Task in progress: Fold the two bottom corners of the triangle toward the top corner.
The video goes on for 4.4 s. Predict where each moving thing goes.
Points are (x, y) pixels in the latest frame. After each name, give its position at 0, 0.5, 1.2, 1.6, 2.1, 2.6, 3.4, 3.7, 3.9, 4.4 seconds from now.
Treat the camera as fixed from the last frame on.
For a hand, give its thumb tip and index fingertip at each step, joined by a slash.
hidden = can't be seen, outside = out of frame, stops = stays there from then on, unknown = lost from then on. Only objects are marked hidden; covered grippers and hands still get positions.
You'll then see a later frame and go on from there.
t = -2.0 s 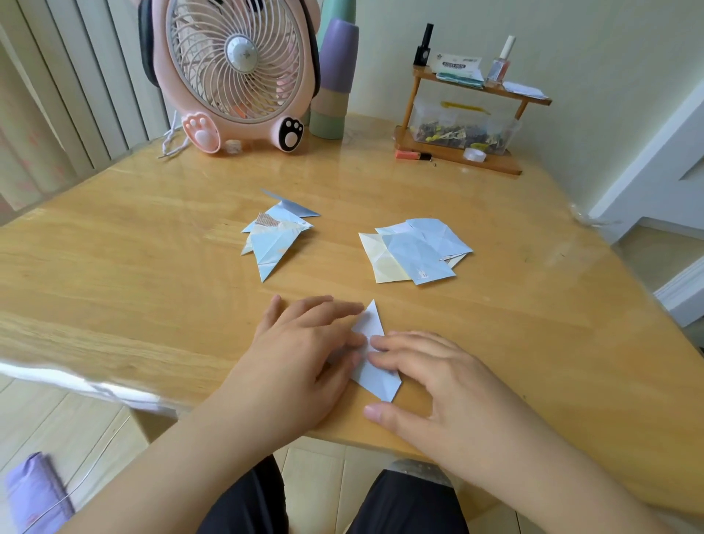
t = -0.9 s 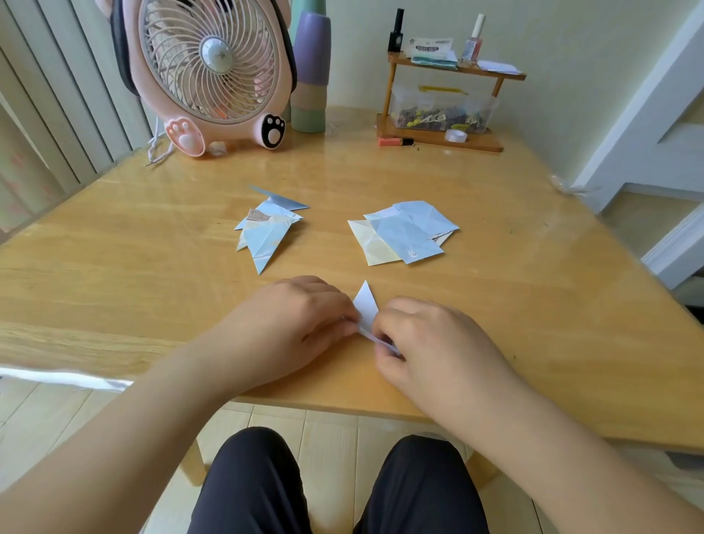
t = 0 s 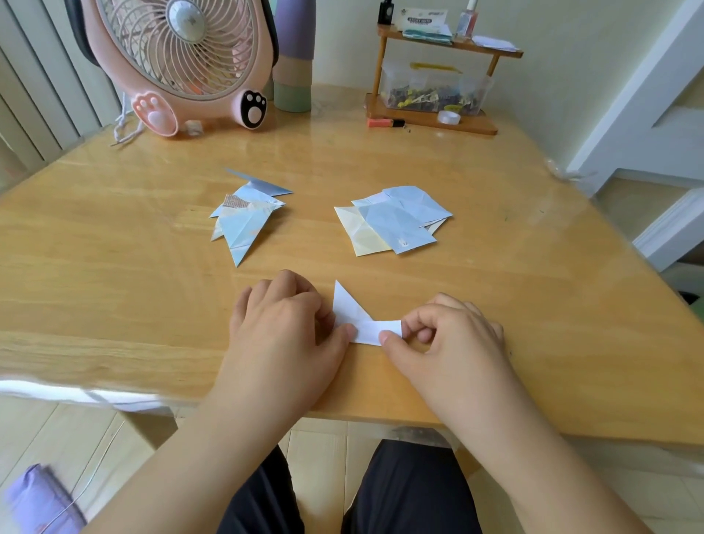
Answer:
pale lavender-blue folded origami paper: (357, 322) (355, 322) (358, 324) (357, 322) (362, 244) (339, 170) (347, 174) (339, 186) (339, 196) (345, 209)
left hand: (351, 323)/(325, 335) (325, 315)/(336, 319) (329, 320)/(338, 319) (326, 317)/(339, 301) (343, 235)/(345, 226) (329, 174)/(320, 167) (360, 203)/(342, 199) (357, 207)/(327, 179) (365, 218)/(371, 196) (378, 226)/(388, 209)
right hand: (376, 327)/(401, 347) (389, 335)/(390, 341) (399, 333)/(401, 345) (380, 327)/(384, 314) (390, 277)/(400, 269) (368, 215)/(363, 198) (373, 209)/(387, 178) (375, 207)/(389, 175) (372, 215)/(386, 176) (374, 222)/(389, 183)

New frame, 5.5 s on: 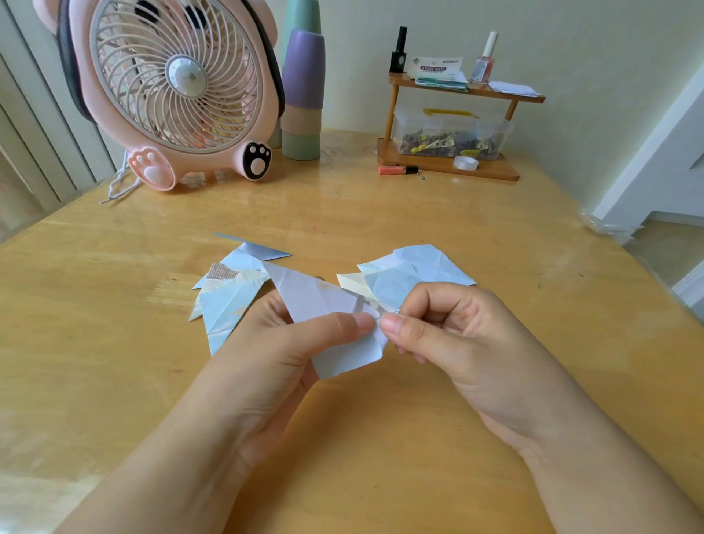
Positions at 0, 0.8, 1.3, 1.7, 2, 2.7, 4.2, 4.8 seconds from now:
pale lavender-blue folded origami paper: (330, 309) (325, 304) (325, 307) (324, 310) (327, 312) (329, 313) (334, 399) (325, 401)
left hand: (376, 331)/(380, 321) (369, 316)/(369, 285) (370, 324)/(365, 301) (372, 325)/(352, 313) (376, 328)/(361, 316) (382, 338)/(361, 310) (368, 496)/(368, 441) (363, 495)/(366, 443)
right hand: (378, 322)/(400, 353) (373, 325)/(386, 349) (376, 324)/(395, 351) (373, 329)/(391, 353) (383, 314)/(390, 332) (398, 304)/(394, 327) (376, 398)/(386, 408) (366, 427)/(378, 439)

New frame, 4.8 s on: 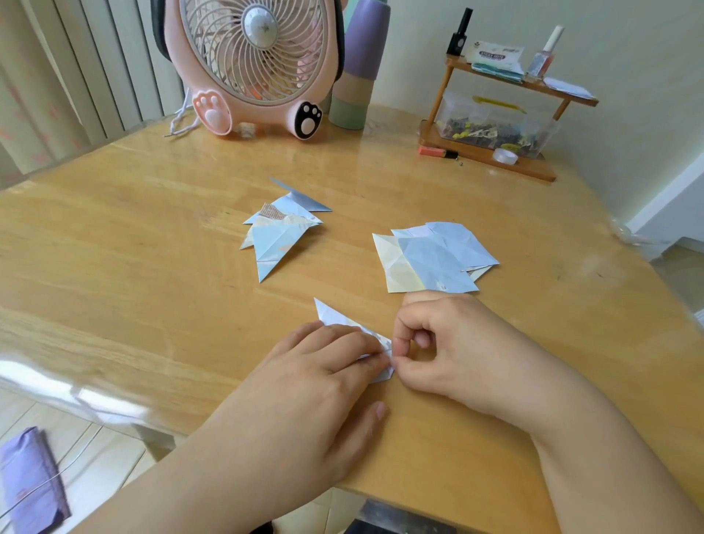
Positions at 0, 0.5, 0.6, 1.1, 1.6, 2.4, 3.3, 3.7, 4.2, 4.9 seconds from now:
pale lavender-blue folded origami paper: (356, 330) (355, 330) (355, 330) (366, 357) (357, 335) (357, 339) (350, 335) (357, 328) (359, 364) (358, 361)
left hand: (382, 405)/(385, 373) (383, 406)/(391, 373) (385, 406)/(393, 373) (382, 400)/(374, 345) (346, 336)/(327, 354) (353, 327)/(368, 286) (362, 340)/(375, 258) (349, 329)/(385, 265) (392, 421)/(367, 360) (382, 397)/(352, 375)
right hand: (388, 358)/(400, 366) (383, 366)/(399, 376) (382, 370)/(397, 377) (388, 372)/(381, 353) (377, 341)/(385, 340) (390, 344)/(401, 351) (370, 348)/(379, 340) (381, 326)/(384, 317) (379, 329)/(377, 336) (381, 319)/(389, 328)

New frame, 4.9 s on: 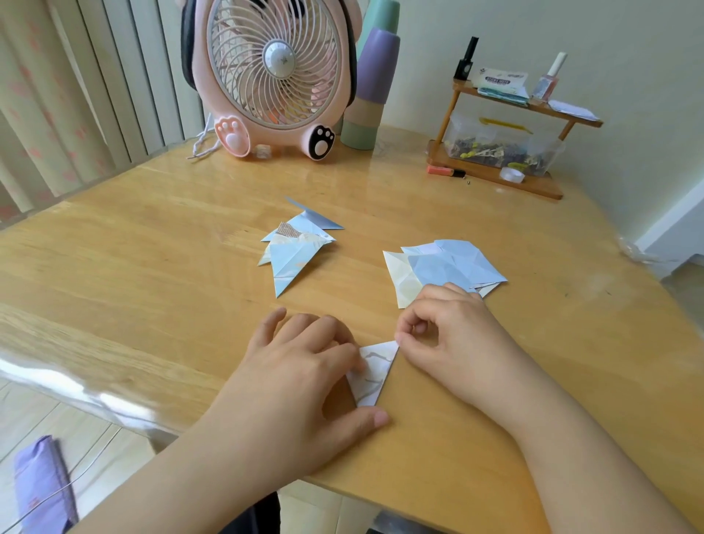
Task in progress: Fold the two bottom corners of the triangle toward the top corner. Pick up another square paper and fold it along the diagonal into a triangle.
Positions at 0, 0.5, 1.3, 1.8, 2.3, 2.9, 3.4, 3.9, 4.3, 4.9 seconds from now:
pale lavender-blue folded origami paper: (371, 374) (377, 367) (311, 217) stops
blue square paper with cream back: (439, 270) (439, 270) (439, 270) (453, 253) (442, 231) (473, 213) (472, 231) (468, 240) (472, 264) (466, 263)
left hand: (393, 410)/(364, 388) (391, 372)/(387, 323) (371, 261)/(385, 240) (380, 273)/(400, 218) (390, 247)/(401, 231) (410, 261)/(407, 256) (432, 276)/(412, 270) (435, 274)/(423, 260) (428, 280)/(440, 267) (420, 276)/(407, 241)
right hand: (392, 334)/(399, 343) (422, 308)/(426, 317) (451, 292)/(440, 290) (469, 283)/(465, 276) (451, 272)/(458, 235) (460, 253)/(437, 256) (469, 250)/(471, 268) (456, 254)/(477, 273) (443, 286)/(450, 244) (454, 269)/(442, 279)

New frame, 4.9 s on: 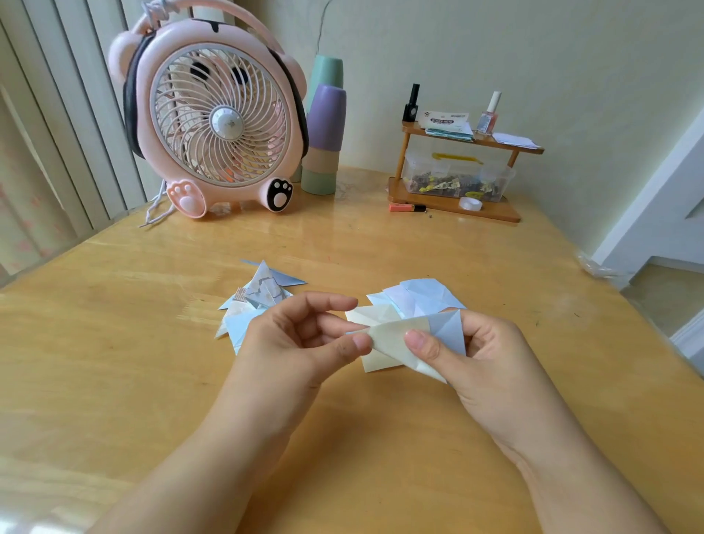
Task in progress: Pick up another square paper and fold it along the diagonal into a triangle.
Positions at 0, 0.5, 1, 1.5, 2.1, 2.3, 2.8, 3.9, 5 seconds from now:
left hand: (376, 346)/(362, 305) (364, 325)/(371, 331) (368, 326)/(370, 329) (372, 333)/(377, 323) (368, 332)/(373, 331) (364, 333)/(366, 337) (361, 325)/(368, 330) (379, 340)/(387, 329) (349, 328)/(355, 297)
right hand: (410, 336)/(403, 342) (407, 334)/(401, 343) (410, 331)/(397, 338) (414, 326)/(398, 327) (409, 327)/(398, 337) (401, 331)/(394, 344) (397, 324)/(397, 330) (398, 337)/(384, 346) (422, 320)/(413, 333)

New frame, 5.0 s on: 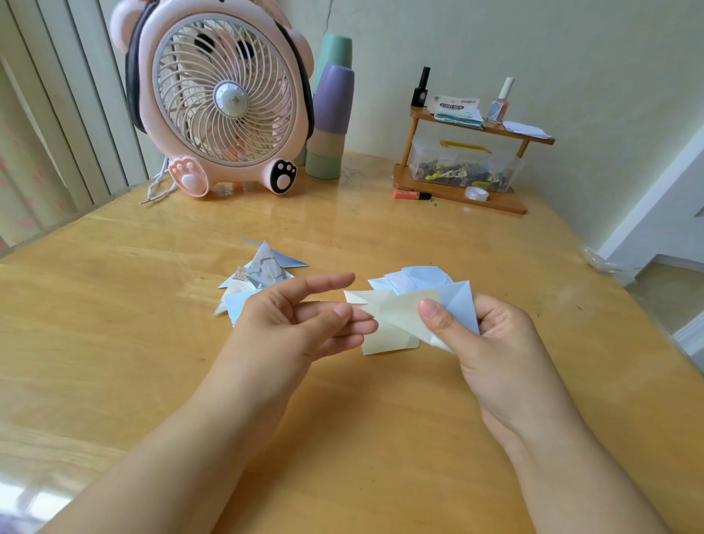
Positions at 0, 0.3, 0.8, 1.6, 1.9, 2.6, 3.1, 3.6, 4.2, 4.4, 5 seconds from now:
blue square paper with cream back: (427, 312) (425, 314) (424, 315) (429, 309) (426, 313) (409, 338) (391, 390) (387, 391) (387, 395) (386, 396) (374, 393)
left hand: (349, 308)/(356, 278) (349, 299)/(357, 286) (371, 320)/(362, 296) (376, 316)/(374, 320) (363, 311)/(367, 319) (374, 343)/(377, 333) (355, 496)/(364, 439) (355, 516)/(356, 455) (366, 517)/(353, 462) (365, 519)/(351, 463) (361, 514)/(353, 461)
right hand: (424, 302)/(414, 315) (421, 305)/(408, 315) (417, 309)/(403, 317) (425, 299)/(414, 309) (413, 305)/(407, 315) (396, 327)/(398, 344) (374, 382)/(419, 388) (370, 379)/(399, 384) (377, 365)/(394, 345) (377, 379)/(397, 391) (357, 417)/(368, 429)

